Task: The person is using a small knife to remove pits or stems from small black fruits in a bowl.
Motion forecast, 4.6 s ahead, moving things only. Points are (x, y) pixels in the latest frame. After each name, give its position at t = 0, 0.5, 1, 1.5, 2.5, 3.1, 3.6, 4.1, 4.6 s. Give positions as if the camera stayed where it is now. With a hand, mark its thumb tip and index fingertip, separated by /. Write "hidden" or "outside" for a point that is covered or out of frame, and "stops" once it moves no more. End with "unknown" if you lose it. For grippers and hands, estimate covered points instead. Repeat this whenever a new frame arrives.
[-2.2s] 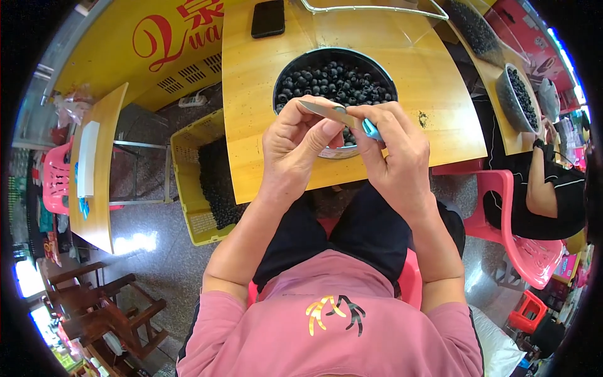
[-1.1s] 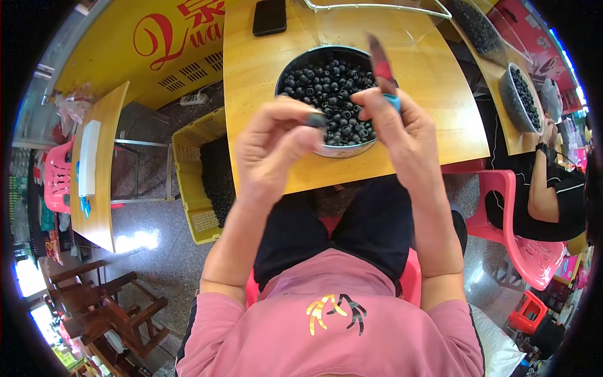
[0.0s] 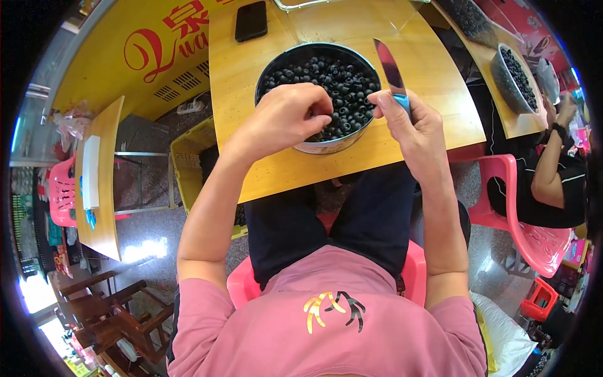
small knife with blue handle: (399, 90) (365, 88) (363, 92) (368, 89) (341, 114) (378, 81) (350, 91) (412, 83) (405, 90)
small black fruit: hidden (325, 109) (330, 109) (331, 109) (327, 107) (323, 121) (318, 118) (193, 140) hidden
left hand: (326, 119)/(323, 111) (321, 117)/(321, 104) (328, 119)/(323, 103) (332, 119)/(329, 103) (323, 116)/(324, 103) (316, 132)/(321, 121) (316, 129)/(320, 111) (195, 142)/(189, 134) (338, 121)/(342, 111)
right hand: (383, 98)/(372, 98) (338, 101)/(331, 100) (346, 102)/(333, 95) (350, 98)/(336, 93) (356, 120)/(350, 101) (367, 97)/(368, 87) (334, 105)/(328, 116) (392, 90)/(386, 96) (387, 100)/(383, 102)

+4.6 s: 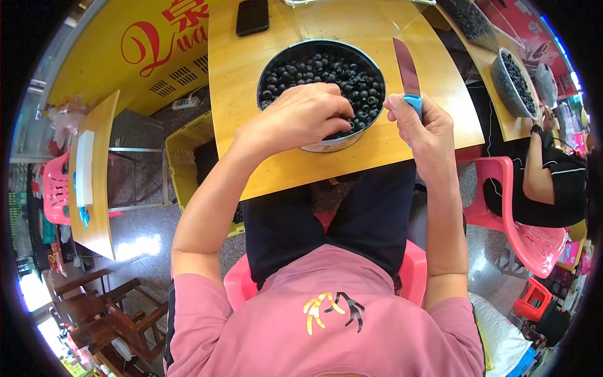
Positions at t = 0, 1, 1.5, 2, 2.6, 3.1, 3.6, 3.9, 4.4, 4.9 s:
small knife with blue handle: (412, 91) (363, 89) (364, 88) (365, 89) (346, 112) (342, 112) (362, 93) (357, 91) (409, 89) (394, 90)
small black fruit: hidden (332, 102) (328, 108) (330, 108) (329, 103) (327, 103) (331, 108) (320, 115) hidden hidden
left hand: (342, 119)/(346, 109) (337, 116)/(330, 92) (333, 120)/(328, 102) (334, 118)/(326, 102) (327, 113)/(323, 100) (326, 114)/(322, 100) (329, 121)/(327, 102) (314, 125)/(311, 106) (215, 119)/(211, 109) (336, 114)/(339, 104)
right hand: (394, 101)/(388, 103) (345, 102)/(336, 100) (342, 102)/(336, 102) (347, 100)/(338, 106) (350, 120)/(348, 103) (357, 117)/(352, 96) (344, 112)/(339, 108) (342, 100)/(332, 108) (392, 92)/(382, 97) unknown

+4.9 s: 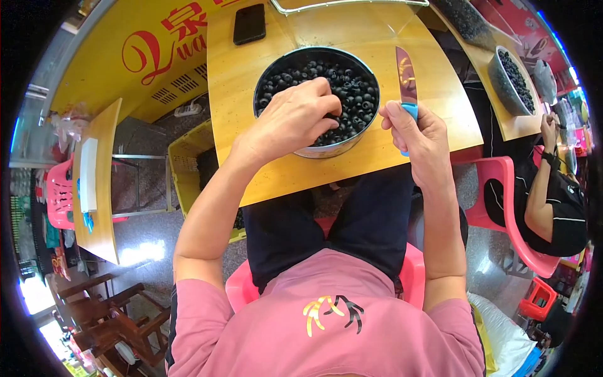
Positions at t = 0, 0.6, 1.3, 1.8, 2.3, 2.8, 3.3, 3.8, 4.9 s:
small knife with blue handle: (386, 95) (363, 100) (356, 93) (334, 116) (361, 98) (343, 101) (371, 90) (308, 135) (343, 100)
small black fruit: hidden (327, 112) (324, 111) (319, 106) (319, 129) (311, 118) (177, 156) (293, 124) (308, 121)
left hand: (332, 121)/(334, 111) (325, 122)/(326, 105) (321, 123)/(324, 106) (314, 118)/(314, 104) (315, 130)/(317, 117) (309, 130)/(309, 109) (181, 161)/(179, 150) (287, 134)/(286, 115) (305, 132)/(307, 113)

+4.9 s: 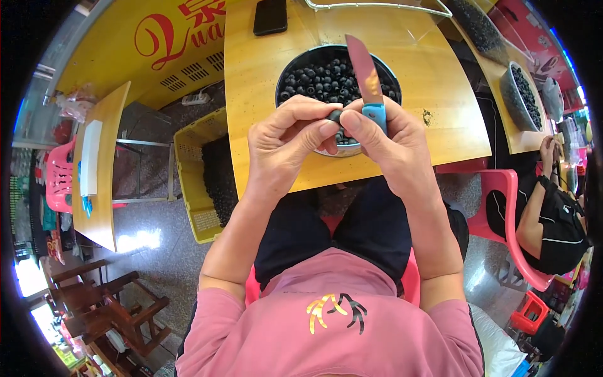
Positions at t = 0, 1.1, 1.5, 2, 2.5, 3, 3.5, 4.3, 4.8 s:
small knife with blue handle: (372, 100) hidden hidden (399, 102) (387, 98) (389, 100) (398, 98) (364, 110) (385, 97)
small black fruit: hidden hidden hidden (337, 106) (353, 106) (351, 109) (359, 110) (351, 104) (350, 123)
left hand: (330, 128)/(334, 109) (335, 158)/(337, 145) (339, 152)/(338, 141) (341, 116)/(347, 103) (353, 116)/(350, 95) (351, 121)/(350, 100) (359, 120)/(357, 106) (351, 115)/(349, 103) (348, 137)/(349, 121)

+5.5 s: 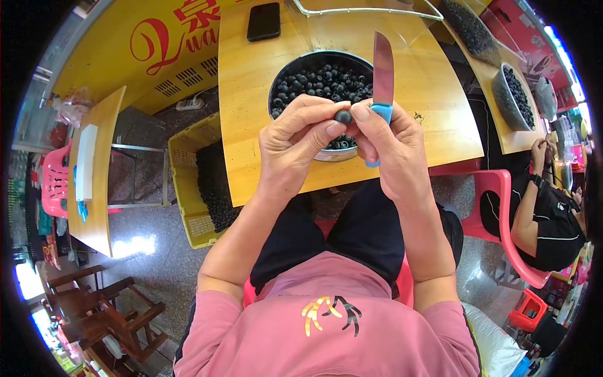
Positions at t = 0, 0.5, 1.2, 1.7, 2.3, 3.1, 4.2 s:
small knife with blue handle: (383, 101) (376, 98) (351, 114) (392, 100) (420, 101) (433, 107) (391, 67)
small black fruit: (343, 117) (340, 113) (336, 105) (214, 117) hidden hidden hidden
left hand: (338, 129)/(344, 107) (338, 124)/(341, 105) (335, 122)/(334, 109) (217, 125)/(209, 117) (346, 110)/(345, 103) (339, 126)/(339, 115) (350, 91)/(352, 75)
right hand: (360, 112)/(351, 116) (355, 111)/(350, 112) (362, 121)/(360, 104) (387, 109)/(387, 99) (411, 105)/(409, 97) (428, 109)/(423, 103) (363, 80)/(360, 78)

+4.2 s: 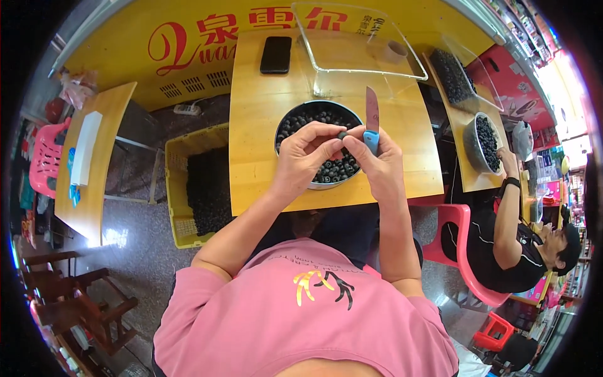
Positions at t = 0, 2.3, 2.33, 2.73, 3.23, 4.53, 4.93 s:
small knife with blue handle: (372, 130) (352, 136) (352, 136) (362, 136) (399, 142) (371, 138) (364, 136)
small black fruit: (342, 136) (329, 145) (329, 145) (279, 136) hidden hidden hidden
left hand: (339, 142)/(343, 130) (328, 152)/(332, 142) (327, 153)/(332, 142) (276, 146)/(278, 135) (288, 143)/(290, 134) (341, 146)/(342, 135) (336, 149)/(339, 138)
right hand: (350, 138)/(348, 135) (338, 144)/(335, 147) (338, 144)/(335, 147) (349, 143)/(342, 145) (386, 145)/(379, 146) (354, 141)/(349, 138) (351, 140)/(346, 141)

